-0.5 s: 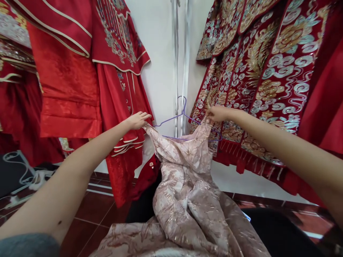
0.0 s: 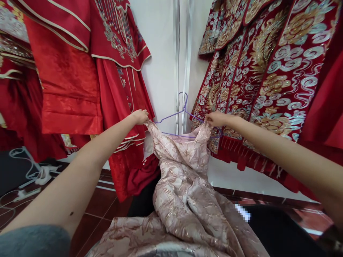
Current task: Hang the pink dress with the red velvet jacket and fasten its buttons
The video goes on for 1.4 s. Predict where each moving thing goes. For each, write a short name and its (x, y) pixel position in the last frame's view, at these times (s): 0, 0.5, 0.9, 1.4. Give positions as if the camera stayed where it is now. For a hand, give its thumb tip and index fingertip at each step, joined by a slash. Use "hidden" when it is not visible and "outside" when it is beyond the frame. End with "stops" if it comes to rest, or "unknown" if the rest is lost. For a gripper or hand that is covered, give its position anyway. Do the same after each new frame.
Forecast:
left hand: (147, 123)/(145, 123) (144, 129)/(145, 129) (141, 130)/(142, 130) (147, 122)/(149, 121)

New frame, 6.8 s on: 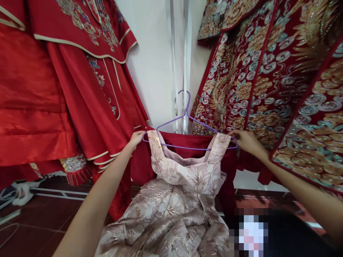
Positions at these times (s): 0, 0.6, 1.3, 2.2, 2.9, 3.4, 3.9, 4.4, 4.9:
red velvet jacket: (188, 145) (191, 143) (205, 157) (200, 161) (192, 164) (192, 165) (191, 165) (189, 161) (190, 164)
left hand: (147, 131)/(148, 134) (151, 142)/(148, 140) (175, 153)/(173, 152) (173, 150)/(175, 144) (179, 151)/(180, 148) (185, 152)/(181, 152) (185, 151)/(182, 152) (186, 146)/(187, 148) (179, 159)/(181, 154)
right hand: (232, 139)/(227, 139) (238, 150)/(240, 149) (203, 172)/(204, 162) (198, 162)/(197, 154) (187, 151)/(187, 147) (189, 149)/(188, 145) (187, 150)/(189, 146) (187, 141)/(189, 136) (193, 174)/(196, 166)

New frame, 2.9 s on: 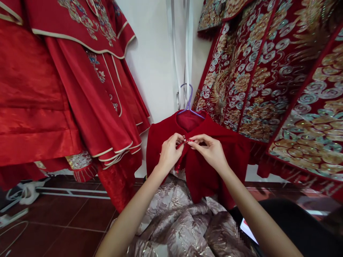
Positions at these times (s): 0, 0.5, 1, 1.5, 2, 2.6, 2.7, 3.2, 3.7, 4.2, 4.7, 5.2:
left hand: (183, 145)/(184, 142) (189, 146)/(186, 145) (189, 145)/(187, 146) (190, 140)/(191, 141) (184, 153)/(184, 148) (178, 154)/(178, 153) (170, 152)/(165, 149) (174, 156)/(168, 153) (179, 154)/(173, 150) (173, 156)/(169, 151) (171, 156)/(171, 154) (166, 160)/(166, 155)
right hand: (192, 144)/(191, 141) (193, 142)/(192, 139) (191, 143)/(193, 139) (191, 135)/(192, 130) (197, 167)/(200, 159) (195, 176)/(196, 169) (197, 174)/(196, 168) (204, 159)/(205, 155) (186, 163)/(185, 158) (174, 153)/(172, 149) (174, 153)/(172, 149) (184, 163)/(185, 160)

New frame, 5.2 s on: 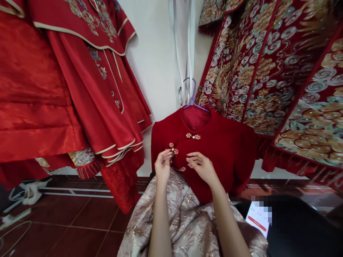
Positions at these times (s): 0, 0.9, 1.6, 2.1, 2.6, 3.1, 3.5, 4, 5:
left hand: (169, 155)/(169, 151) (172, 162)/(172, 161) (170, 166)/(171, 161) (176, 168)/(176, 165) (176, 168)/(177, 165) (176, 167)/(176, 165) (170, 167)/(169, 159) (176, 168)/(176, 164) (176, 166)/(176, 166)
right hand: (188, 159)/(188, 156) (183, 171)/(186, 170) (184, 172)/(185, 169) (183, 170)/(185, 169) (181, 165)/(182, 165) (182, 165)/(181, 164) (187, 163)/(190, 160) (186, 167)/(184, 164) (183, 169)/(182, 166)

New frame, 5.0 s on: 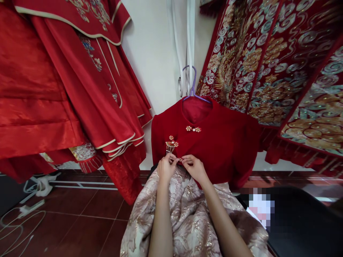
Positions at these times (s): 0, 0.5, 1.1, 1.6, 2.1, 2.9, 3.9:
red velvet jacket: (200, 143) (200, 143) (201, 143) (202, 142) (207, 143) stops
left hand: (177, 160)/(176, 160) (183, 160)/(183, 158) (175, 143)/(175, 142) (176, 143)/(175, 142) (197, 131)/(196, 129) (197, 130)/(196, 130) (177, 132)/(175, 118)
right hand: (183, 162)/(182, 159) (184, 167)/(188, 162) (192, 171)/(195, 169) (190, 170)/(194, 168) unknown

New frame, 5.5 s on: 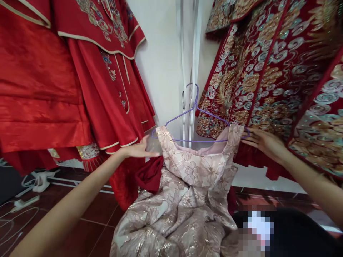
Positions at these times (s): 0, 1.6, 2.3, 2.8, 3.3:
pink brocade dress: (188, 196) (189, 199) (192, 198) (193, 201) (189, 195)
left hand: (155, 152)/(151, 135) (182, 130)/(178, 132) (177, 129)/(173, 131) (180, 130)/(176, 133) (152, 136)/(153, 136)

